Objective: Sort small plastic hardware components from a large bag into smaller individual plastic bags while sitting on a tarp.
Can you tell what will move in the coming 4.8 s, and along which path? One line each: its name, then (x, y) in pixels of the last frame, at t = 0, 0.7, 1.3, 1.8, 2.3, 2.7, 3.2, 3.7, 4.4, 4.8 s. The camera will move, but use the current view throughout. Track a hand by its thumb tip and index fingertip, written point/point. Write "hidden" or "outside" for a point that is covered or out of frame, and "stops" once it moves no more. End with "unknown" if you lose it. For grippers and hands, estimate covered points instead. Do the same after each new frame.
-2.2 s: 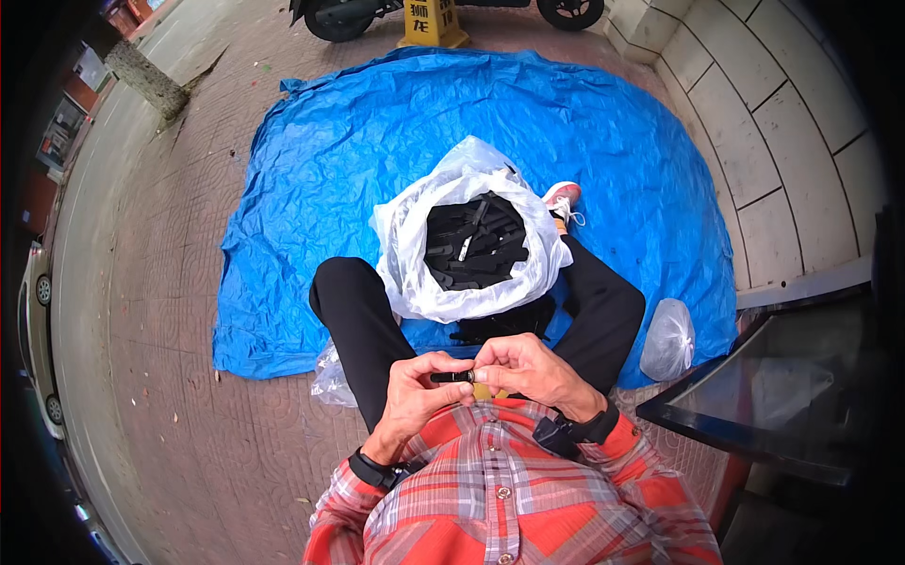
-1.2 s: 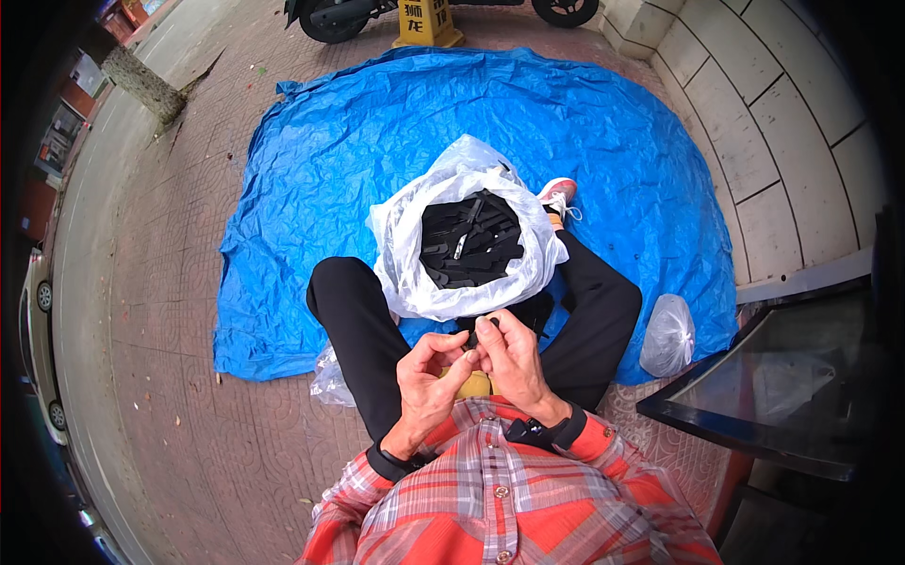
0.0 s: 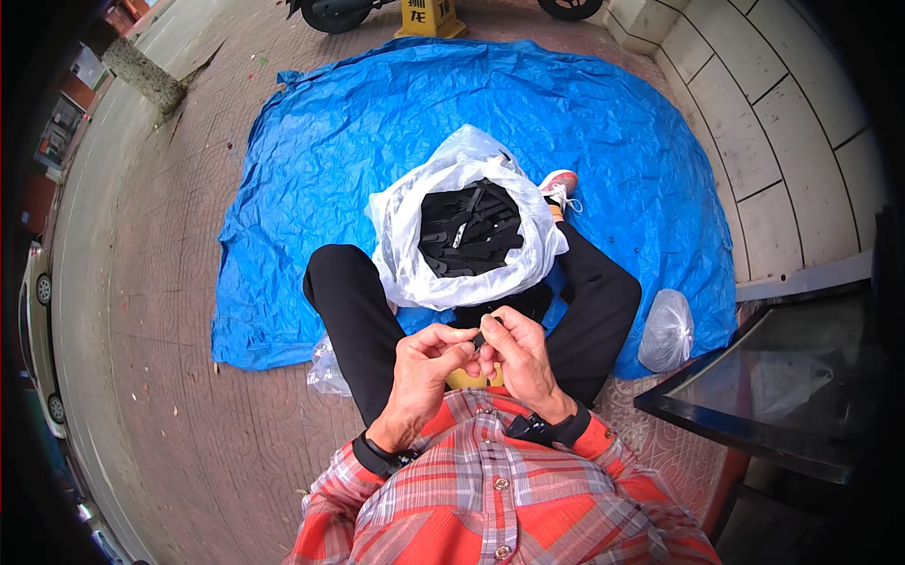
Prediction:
black strap: (479, 339) (464, 342) (485, 339) (462, 338) (444, 329) (452, 334) (462, 341) (468, 347) (475, 354) (534, 315)
left hand: (468, 347)/(472, 335) (466, 349)/(470, 336) (471, 347)/(487, 333) (476, 352)/(475, 325) (470, 336)/(472, 341) (466, 329)/(464, 324) (466, 350)/(464, 341) (474, 365)/(475, 351) (467, 350)/(471, 344) (477, 337)/(468, 321)
right hand: (488, 321)/(484, 340) (472, 366)/(481, 360) (491, 353)/(504, 343) (488, 344)/(480, 345) (473, 326)/(466, 332) (475, 303)/(453, 311) (476, 334)/(468, 325) (479, 351)/(478, 363) (479, 356)/(480, 357) (534, 335)/(530, 330)

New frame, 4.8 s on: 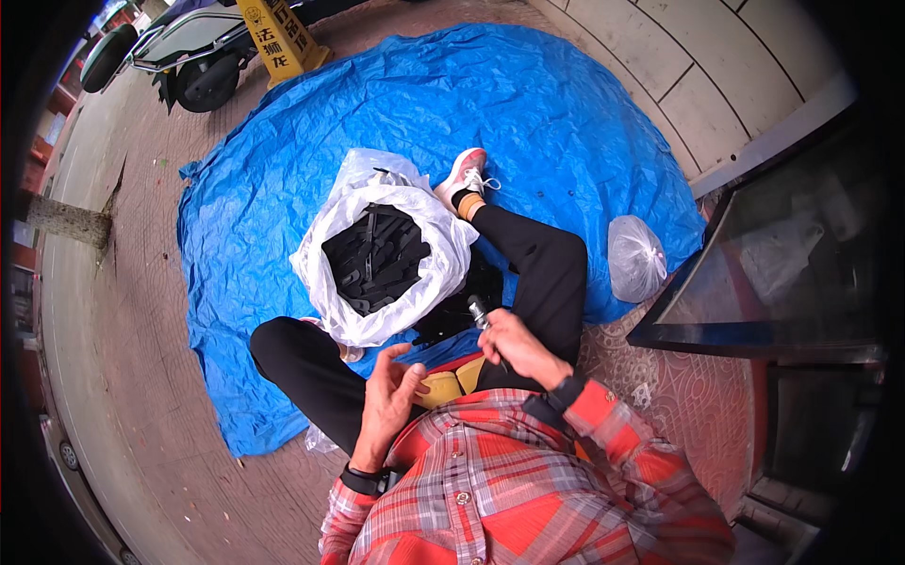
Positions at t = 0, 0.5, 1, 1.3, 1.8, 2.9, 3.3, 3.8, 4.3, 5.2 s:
black strap: hidden hidden hidden hidden hidden hidden hidden hidden (414, 186) (410, 387)
small clear plastic bag of buckles: (320, 439) (320, 439) (320, 439) (335, 414) (352, 408) (348, 404) (336, 403) (335, 415) (337, 431) (314, 444)
left hand: (420, 367)/(410, 351) (382, 330)/(384, 333) (272, 417)/(280, 413) (365, 428)/(368, 428) (379, 376)/(371, 369) (337, 416)/(332, 411) (337, 405)/(326, 408) (323, 427)/(326, 422) (350, 436)/(355, 437) (410, 387)/(413, 391)
right hand: (487, 333)/(481, 329) (505, 282)/(500, 278) (535, 248)/(530, 239) (409, 293)/(407, 289) (425, 261)/(424, 257) (392, 243)/(392, 237) (415, 184)/(423, 181) (410, 199)/(413, 196) (427, 184)/(420, 179) (390, 346)/(388, 351)

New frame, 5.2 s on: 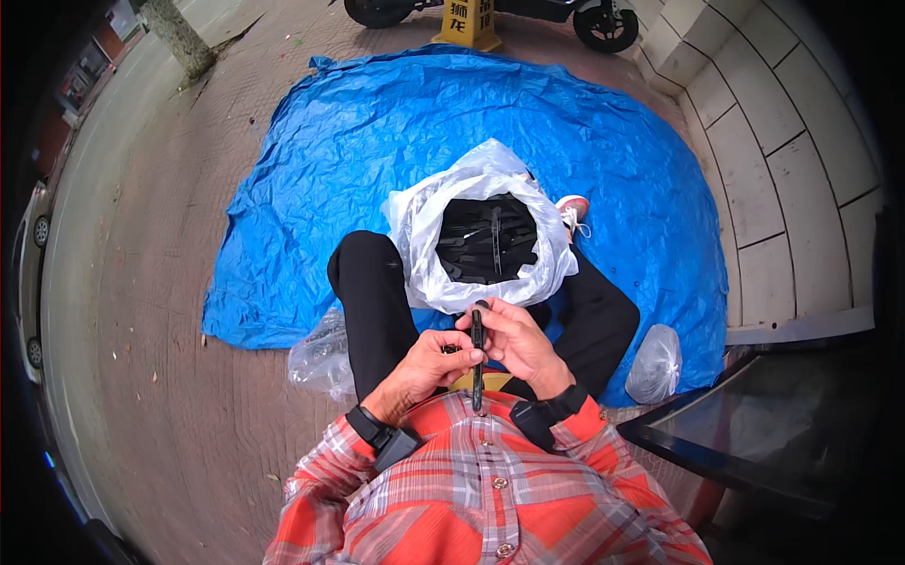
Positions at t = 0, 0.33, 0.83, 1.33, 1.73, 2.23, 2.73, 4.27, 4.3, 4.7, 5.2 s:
black strap: (478, 353) (488, 351) (500, 339) (488, 321) (472, 346) (497, 326) (476, 332) (471, 364) (470, 365) (450, 352) (460, 351)
handful of small metal buckles: (450, 349) (441, 349) (429, 350) (435, 355) (439, 342) (446, 355) hidden (422, 351) (421, 351) (418, 354) (437, 357)
left hand: (479, 354)/(476, 358) (486, 349)/(486, 359) (431, 322)/(446, 329) (428, 323)/(443, 318) (424, 314)/(444, 297) (444, 324)/(461, 320) (460, 336)/(466, 329) (451, 358)/(456, 344) (449, 359)/(456, 344) (451, 364)/(456, 344) (464, 368)/(469, 356)
right hand: (485, 309)/(477, 313) (485, 337)/(485, 312) (496, 330)/(493, 326) (486, 338)/(487, 326) (455, 358)/(467, 335) (479, 336)/(490, 322) (470, 339)/(477, 331) (479, 364)/(476, 355) (478, 364)/(475, 355) (462, 358)/(464, 349) (478, 358)/(483, 364)

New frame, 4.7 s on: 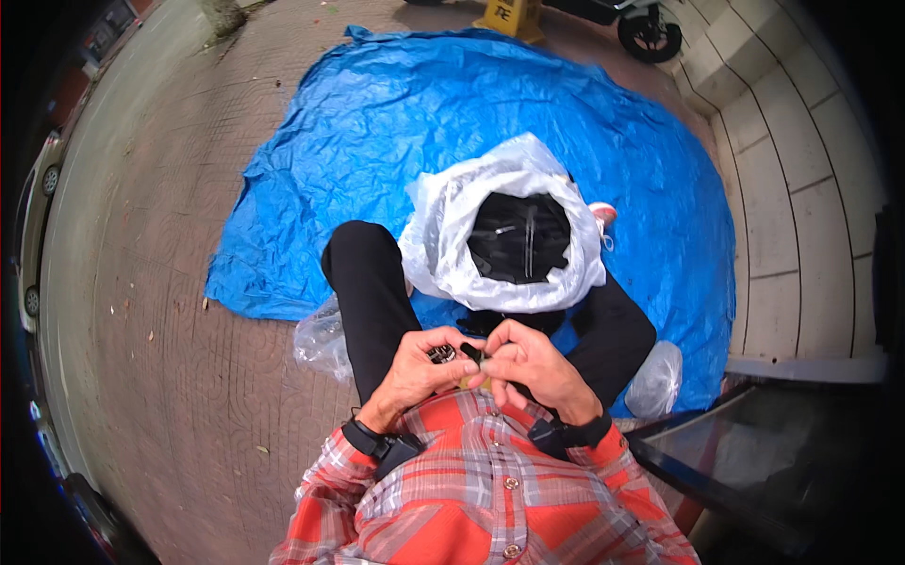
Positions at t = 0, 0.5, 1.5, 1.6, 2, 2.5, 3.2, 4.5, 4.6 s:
black strap: (475, 355) (485, 354) (495, 347) (494, 349) (499, 340) (501, 346) (505, 351) (483, 358) (494, 362)
handful of small metal buckles: (441, 353) (460, 358) (469, 349) (471, 357) (463, 352) (461, 352) (464, 352) (450, 359) (452, 360)
left hand: (475, 367)/(481, 347) (489, 373)/(494, 361) (505, 353)/(498, 343) (504, 357)/(499, 348) (493, 349)/(488, 338) (490, 348)/(488, 342) (494, 353)/(499, 347) (479, 363)/(489, 349) (480, 364)/(491, 351)
right hand: (488, 363)/(489, 353) (503, 364)/(506, 370) (490, 361)/(510, 344) (490, 359)/(507, 351) (498, 346)/(501, 343) (511, 337)/(505, 343) (519, 338)/(509, 350) (502, 364)/(516, 352) (498, 367)/(512, 358)

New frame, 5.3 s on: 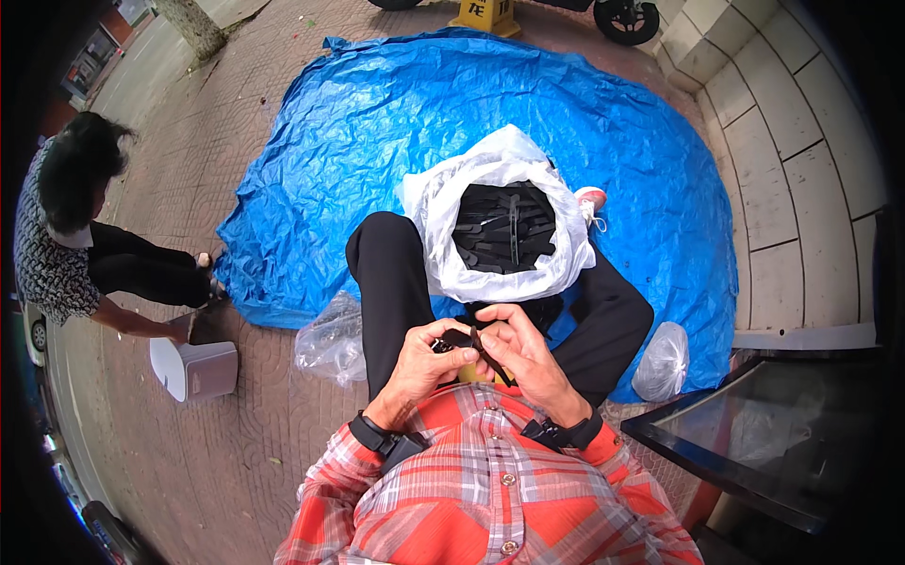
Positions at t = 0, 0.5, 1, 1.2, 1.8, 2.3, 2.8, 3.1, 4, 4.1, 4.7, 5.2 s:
black strap: (481, 350) (467, 347) (463, 353) (464, 354) (489, 356) (514, 357) hidden hidden hidden hidden hidden hidden
black strap: (515, 229) (515, 229) (515, 229) (515, 229) (515, 229) (515, 229) (515, 229) (515, 229) (487, 312) (484, 332) (465, 340) (466, 345)
handful of small metal buckles: (441, 345) (440, 351) hidden hidden hidden hidden (439, 357) (437, 369) (438, 320) (438, 325) (438, 345) (446, 352)
left hand: (475, 352)/(472, 338) (477, 357)/(477, 339) (483, 371)/(485, 352) (486, 369)/(488, 344) (488, 347)/(492, 349) (455, 334)/(465, 333) (439, 330)/(467, 333) (451, 343)/(465, 338) (453, 321)/(461, 304) (451, 326)/(460, 307) (468, 351)/(474, 331) (480, 353)/(480, 337)
right hand: (491, 334)/(478, 329) (489, 345)/(490, 343) (484, 351)/(487, 345) (486, 349)/(487, 356) (499, 357)/(504, 359) (521, 363)/(517, 356) (542, 319)/(541, 322) (555, 303)/(551, 297) (510, 327)/(503, 312) (508, 348)/(497, 334) (491, 341)/(489, 333) (492, 345)/(491, 354)

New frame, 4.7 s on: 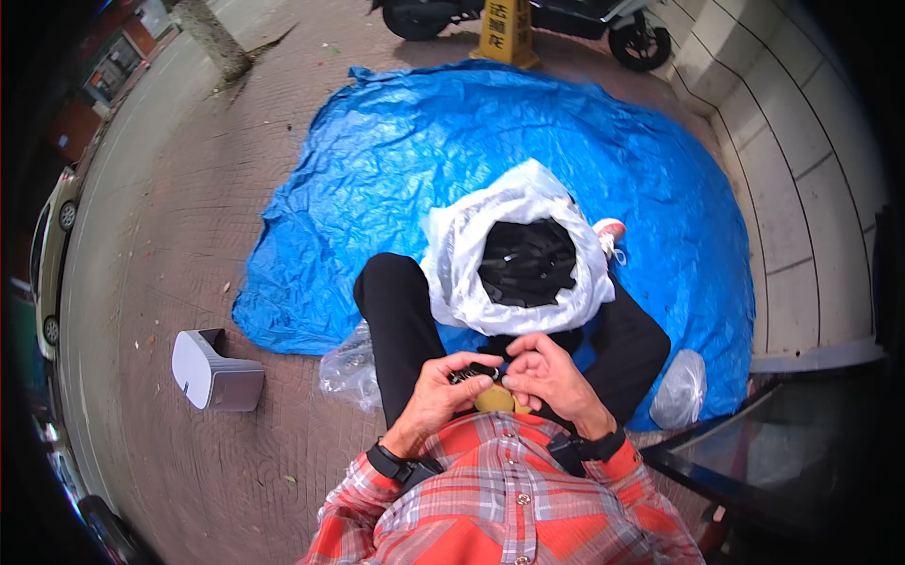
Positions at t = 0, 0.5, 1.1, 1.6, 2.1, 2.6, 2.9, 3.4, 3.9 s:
black strap: (488, 371) (489, 377) (508, 356) (503, 353) (513, 362) (514, 364) (512, 366) (507, 366) (512, 354)
left hand: (491, 382)/(496, 363) (502, 384)/(502, 369) (510, 371)/(505, 355) (509, 364)/(506, 349) (496, 367)/(503, 361) (501, 370)/(503, 364) (500, 369)/(501, 365) (505, 372)/(506, 356) (495, 366)/(502, 351)
right hand: (512, 373)/(510, 365) (514, 376)/(513, 385) (506, 352)/(517, 350) (513, 340)/(513, 356) (513, 354)/(510, 364) (517, 353)/(512, 367) (512, 359)/(512, 369) (513, 387)/(515, 375) (503, 402)/(508, 372)

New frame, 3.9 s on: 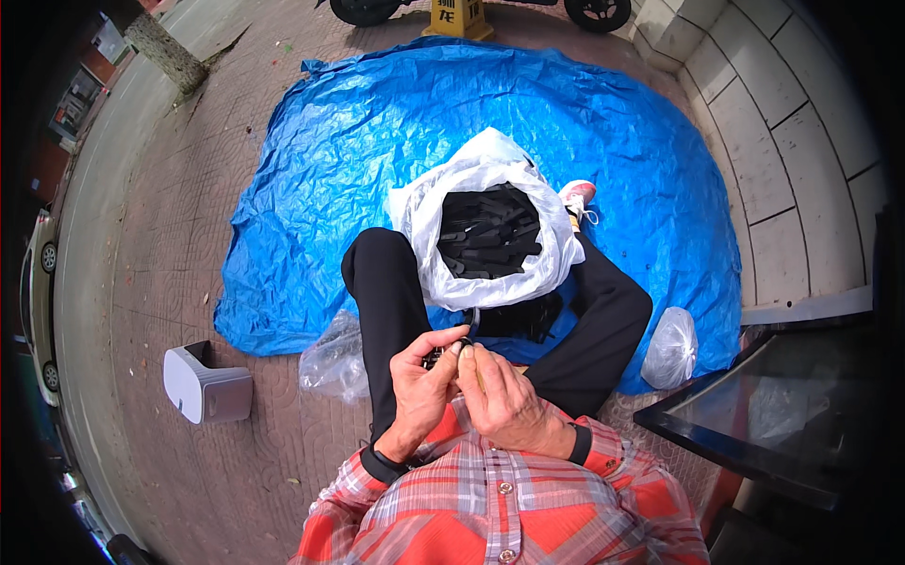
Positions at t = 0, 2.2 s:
black strap: (471, 331) (461, 363)
left hand: (458, 344)/(464, 328) (466, 370)/(462, 355)
right hand: (471, 381)/(470, 350) (482, 353)/(470, 345)

